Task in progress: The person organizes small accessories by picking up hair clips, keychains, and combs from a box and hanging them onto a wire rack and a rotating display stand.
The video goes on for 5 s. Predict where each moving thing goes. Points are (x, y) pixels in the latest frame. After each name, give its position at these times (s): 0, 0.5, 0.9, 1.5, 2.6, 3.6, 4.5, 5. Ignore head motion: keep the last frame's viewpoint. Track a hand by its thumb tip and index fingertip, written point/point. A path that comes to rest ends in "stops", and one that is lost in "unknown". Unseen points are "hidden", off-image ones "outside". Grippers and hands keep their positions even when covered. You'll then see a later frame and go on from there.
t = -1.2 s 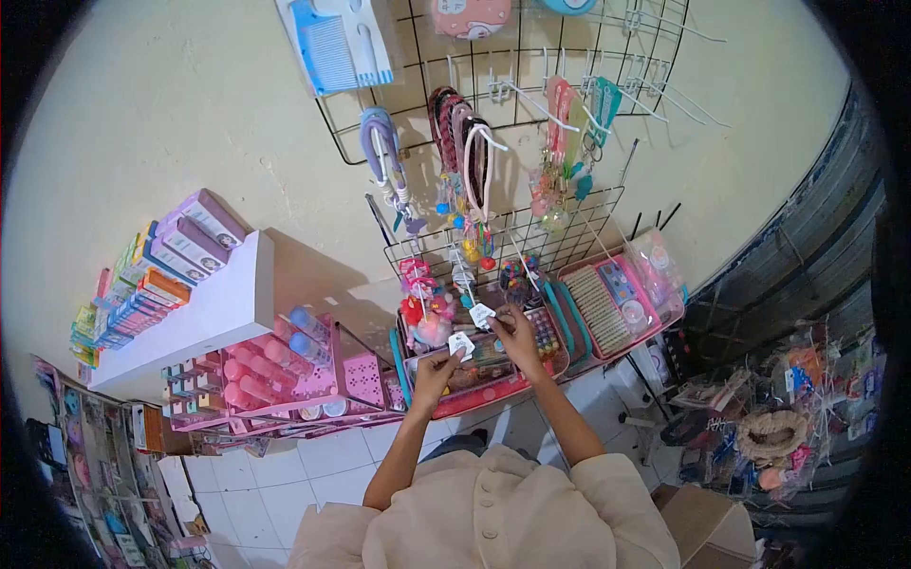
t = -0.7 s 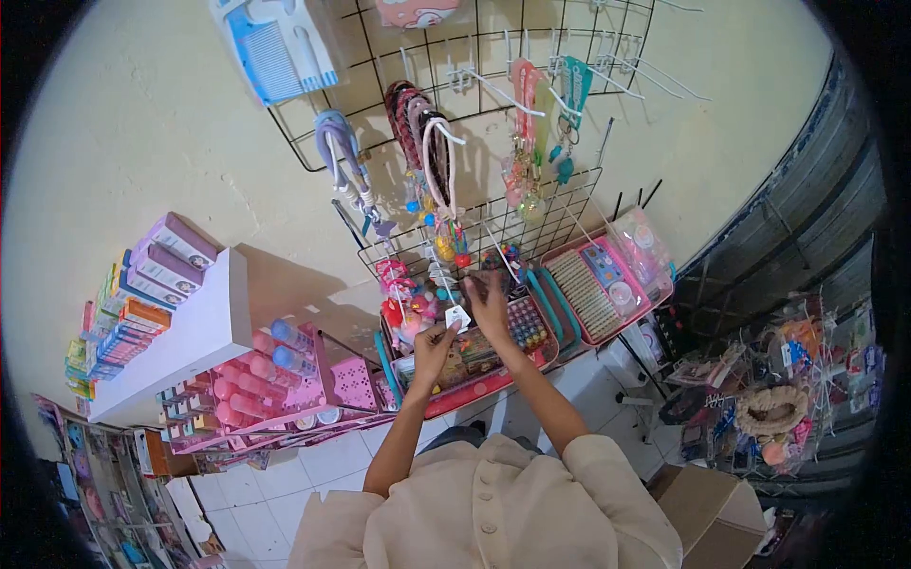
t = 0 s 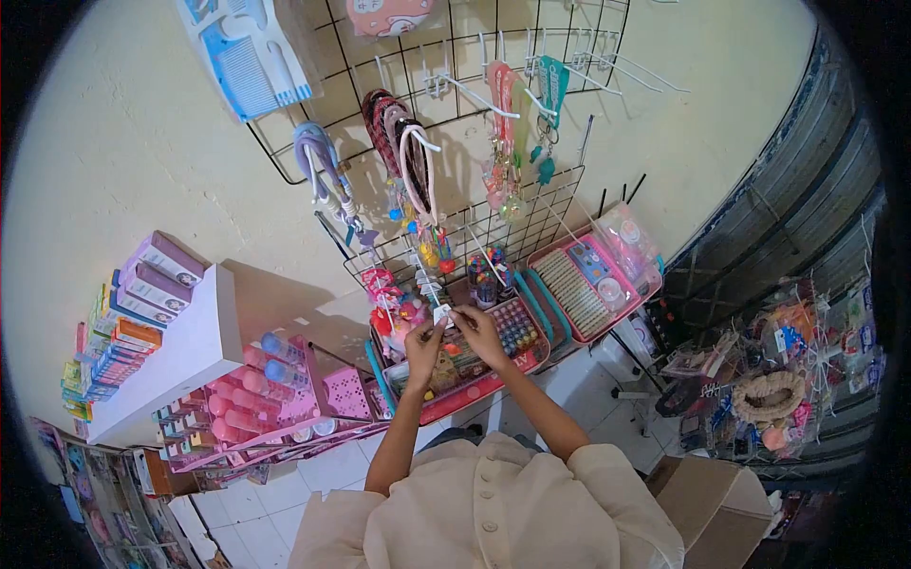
small accessory on white card: (443, 317) (413, 290) hidden hidden hidden hidden hidden hidden
red fluffy hair accessory on card: hidden hidden hidden (708, 546) (744, 550) (441, 366) (414, 355) (405, 334)
clear packet with polka-dot header: hidden hidden hidden hidden (730, 517) (394, 437) (380, 418) (385, 400)
left hand: (442, 321)/(446, 327) (426, 290)/(411, 277) (531, 378)/(520, 364) (736, 515)/(735, 515) (735, 511)/(736, 513) (388, 440)/(391, 428) (371, 421)/(367, 406) (373, 407)/(369, 392)
right hand: (453, 315)/(452, 312) (438, 283)/(438, 267) (532, 388)/(537, 379) (729, 538)/(734, 534) (741, 559)/(752, 554) (438, 328)/(434, 319) (410, 340)/(421, 340) (403, 318)/(412, 309)

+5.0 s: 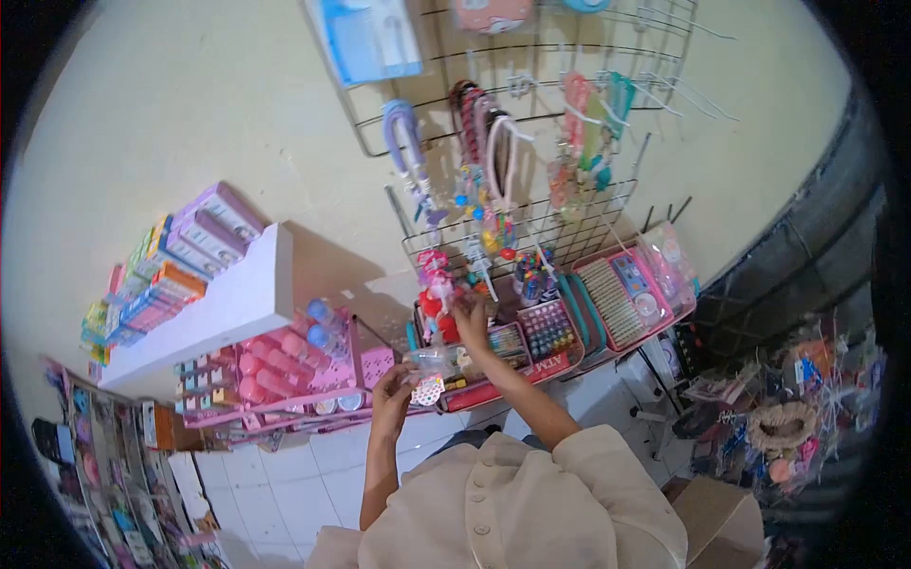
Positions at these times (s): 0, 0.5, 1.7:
clear packet with polka-dot header: (428, 376) (630, 388) hidden
white rotating display stand: (790, 403) (790, 403) (845, 392)
left hand: (416, 381)/(414, 366) (616, 395)/(640, 357) unknown
right hand: (452, 303)/(461, 295) (661, 387)/(666, 353) unknown

